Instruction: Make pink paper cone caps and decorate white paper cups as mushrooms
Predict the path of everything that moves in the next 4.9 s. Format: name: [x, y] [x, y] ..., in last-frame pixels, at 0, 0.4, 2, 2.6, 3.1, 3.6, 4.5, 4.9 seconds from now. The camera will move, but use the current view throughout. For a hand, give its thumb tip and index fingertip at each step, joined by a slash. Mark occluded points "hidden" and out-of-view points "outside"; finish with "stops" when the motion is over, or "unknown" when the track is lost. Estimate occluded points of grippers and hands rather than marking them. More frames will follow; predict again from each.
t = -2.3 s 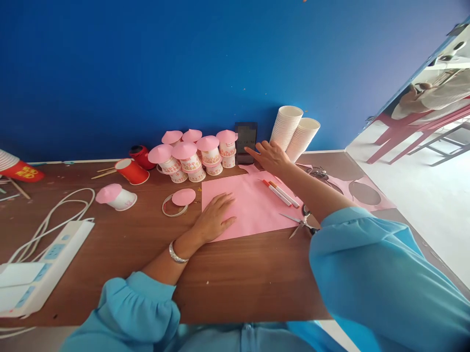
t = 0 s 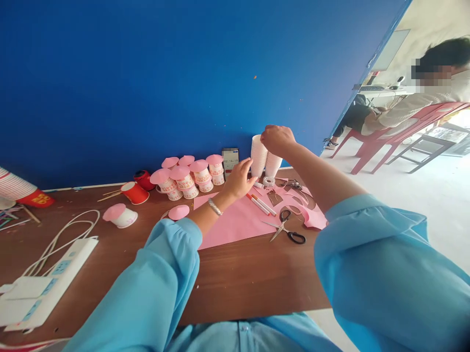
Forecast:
white paper cup: [259, 144] [257, 141] [218, 210] [218, 217] [216, 216] [217, 214] [215, 212] [214, 212]
left hand: [254, 176]/[253, 160] [257, 166]/[263, 146] [222, 216]/[216, 204] [220, 228]/[216, 207] [221, 222]/[216, 214] [221, 223]/[218, 214] [220, 222]/[215, 206] [216, 219]/[207, 198]
right hand: [264, 138]/[263, 141] [263, 141]/[262, 141] [237, 212]/[236, 216] [235, 225]/[235, 228] [234, 228]/[236, 232] [272, 205]/[272, 206] [267, 204]/[266, 205] [264, 202]/[264, 203]

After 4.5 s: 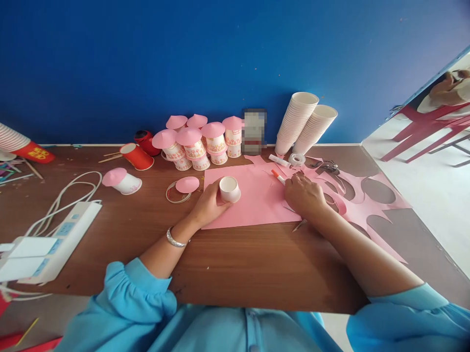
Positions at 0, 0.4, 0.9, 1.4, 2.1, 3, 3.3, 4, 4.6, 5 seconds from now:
white marker with red end: [281, 180] [281, 180] [255, 208] [263, 206] [266, 204] [277, 183] [275, 180] [266, 193] [269, 193] [275, 186]
red marker cap: [275, 174] [271, 174] [234, 213] [242, 215] [244, 221] hidden hidden hidden hidden hidden
left hand: [234, 201]/[230, 182] [231, 198]/[221, 172] [240, 216]/[238, 212] [248, 219]/[239, 221] [250, 224]/[236, 231] [234, 201]/[221, 176] [234, 201]/[225, 178] [231, 195]/[233, 185] [236, 186]/[244, 185] [231, 185]/[239, 183]
right hand: [293, 187]/[290, 187] [290, 184]/[287, 184] [257, 210]/[253, 208] [262, 204]/[252, 211] [257, 216]/[252, 208] [280, 188]/[271, 186] [276, 187]/[267, 183] [268, 198]/[256, 196] [267, 196]/[258, 192] [268, 188]/[261, 184]

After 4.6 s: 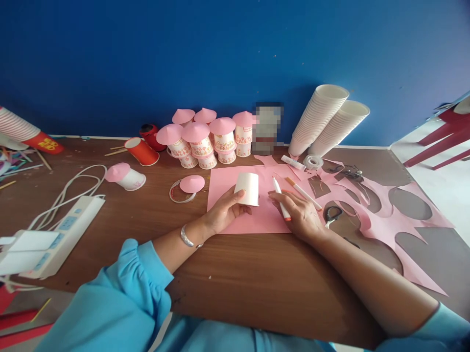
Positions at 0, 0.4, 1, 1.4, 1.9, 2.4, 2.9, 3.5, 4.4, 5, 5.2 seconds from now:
white marker with red end: [281, 199] [290, 192] [270, 183] [273, 187] [278, 189] [285, 197] [294, 181] [291, 186] [288, 196] stops
left hand: [245, 190]/[253, 188] [240, 189]/[248, 186] [245, 191]/[257, 185] [245, 195]/[258, 189] [254, 210]/[253, 184] [245, 197]/[248, 186] [249, 204]/[250, 187] stops
right hand: [279, 202]/[269, 197] [281, 194]/[274, 188] [251, 216]/[259, 180] [256, 209]/[261, 185] [256, 213]/[264, 187] [289, 204]/[273, 186] [296, 172]/[282, 172] [285, 176]/[281, 185] [274, 190]/[271, 196] [270, 189]/[266, 196] [277, 184]/[265, 189]

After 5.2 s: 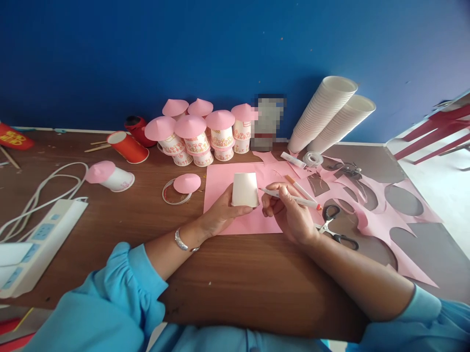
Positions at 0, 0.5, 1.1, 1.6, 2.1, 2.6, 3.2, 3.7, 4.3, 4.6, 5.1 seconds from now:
white marker with red end: [291, 198] [298, 197] [298, 198] [300, 214] [288, 224] [291, 229] [293, 224] [294, 223] [301, 219] [297, 219] [294, 220]
left hand: [254, 208]/[256, 191] [255, 209]/[252, 187] [255, 209]/[252, 188] [259, 215]/[252, 193] [256, 211]/[256, 192] [255, 210]/[257, 194] [257, 212]/[261, 195] [259, 219]/[258, 195] stops
right hand: [281, 186]/[268, 191] [285, 185]/[273, 185] [277, 190]/[278, 194] [276, 207]/[276, 203] [266, 222]/[267, 206] [266, 224]/[267, 209] [269, 218]/[266, 203] [269, 215]/[272, 206] [271, 210]/[272, 208] [273, 207]/[272, 205] [272, 214]/[272, 207]

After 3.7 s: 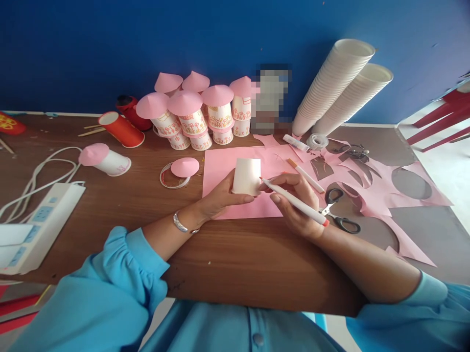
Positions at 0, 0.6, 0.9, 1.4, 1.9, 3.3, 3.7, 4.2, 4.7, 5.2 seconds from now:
white marker with red end: [295, 202] [302, 198] [299, 198] [295, 199] [298, 211] stops
right hand: [269, 196]/[272, 186] [271, 190]/[272, 188] [273, 186]/[272, 185] [272, 194]/[272, 188] [270, 200]/[272, 197] [269, 201]/[269, 200] stops

